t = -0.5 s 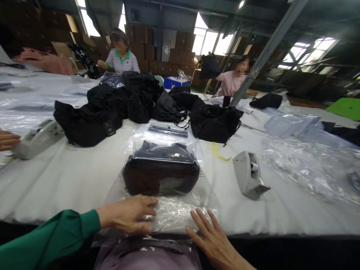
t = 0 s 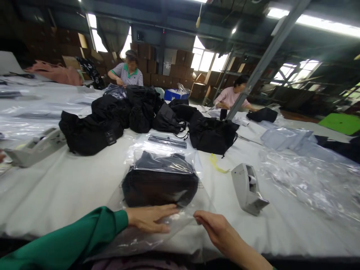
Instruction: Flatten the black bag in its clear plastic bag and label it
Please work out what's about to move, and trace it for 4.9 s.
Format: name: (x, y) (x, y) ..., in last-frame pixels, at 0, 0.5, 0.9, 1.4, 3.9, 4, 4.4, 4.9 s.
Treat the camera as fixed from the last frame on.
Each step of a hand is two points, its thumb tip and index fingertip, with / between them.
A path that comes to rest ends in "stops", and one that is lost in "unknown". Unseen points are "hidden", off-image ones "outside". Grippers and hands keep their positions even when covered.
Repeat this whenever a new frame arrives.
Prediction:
left hand: (162, 236)/(174, 214) (119, 208)/(125, 208) (127, 181)/(131, 182) unknown
right hand: (202, 219)/(194, 220) (205, 195)/(201, 197) (204, 177)/(206, 184) (202, 175)/(201, 182) (267, 222)/(267, 226) unknown

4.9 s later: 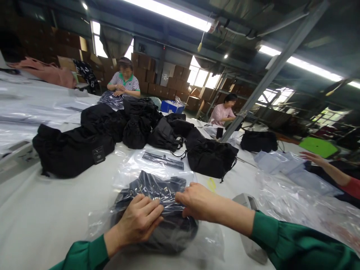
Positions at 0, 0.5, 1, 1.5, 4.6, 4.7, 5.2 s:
black bag in clear plastic bag: (156, 214) (157, 208) (155, 210) (155, 210) (156, 218) (150, 217) (148, 218)
left hand: (160, 215)/(163, 208) (161, 213)/(165, 207) (124, 204)/(126, 202) (120, 209)/(121, 207) (127, 204)/(133, 198) stops
right hand: (185, 212)/(182, 203) (179, 201)/(186, 199) (175, 220)/(172, 202) (178, 221)/(174, 202) (209, 235)/(206, 237) outside (135, 204)/(142, 200)

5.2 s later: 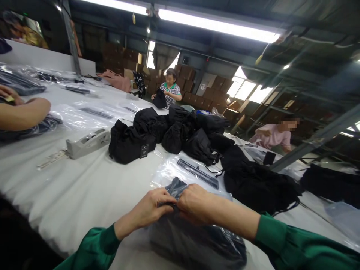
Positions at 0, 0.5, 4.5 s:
black bag in clear plastic bag: (194, 234) (189, 209) (272, 246)
left hand: (172, 209)/(179, 204) (175, 216)/(175, 209) (210, 203)/(206, 196)
right hand: (181, 213)/(187, 211) (190, 206)/(183, 203) (229, 201)/(225, 191)

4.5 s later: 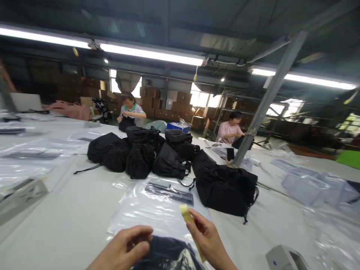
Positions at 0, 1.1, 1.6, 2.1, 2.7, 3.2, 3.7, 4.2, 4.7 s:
black bag in clear plastic bag: (166, 255) (166, 255) (166, 255) (166, 255) (166, 255) (166, 255) (166, 255) outside (155, 267)
yellow label backing strip: (191, 229) outside outside outside (161, 261) hidden hidden hidden hidden
small white barcode label: hidden (170, 262) (167, 255) (166, 247) (172, 245) (170, 240) (179, 248) (181, 253) (167, 259)
left hand: (156, 242)/(159, 229) (157, 259)/(154, 268) (166, 250)/(167, 245) (165, 243)/(165, 257) (162, 241)/(143, 260) unknown
right hand: (188, 221)/(186, 209) (178, 249)/(173, 233) (168, 263)/(172, 242) (167, 253)/(171, 236) (173, 248)/(172, 243) (173, 247)/(168, 234) (178, 250)/(177, 246) (181, 250)/(177, 251) (167, 254)/(164, 255)

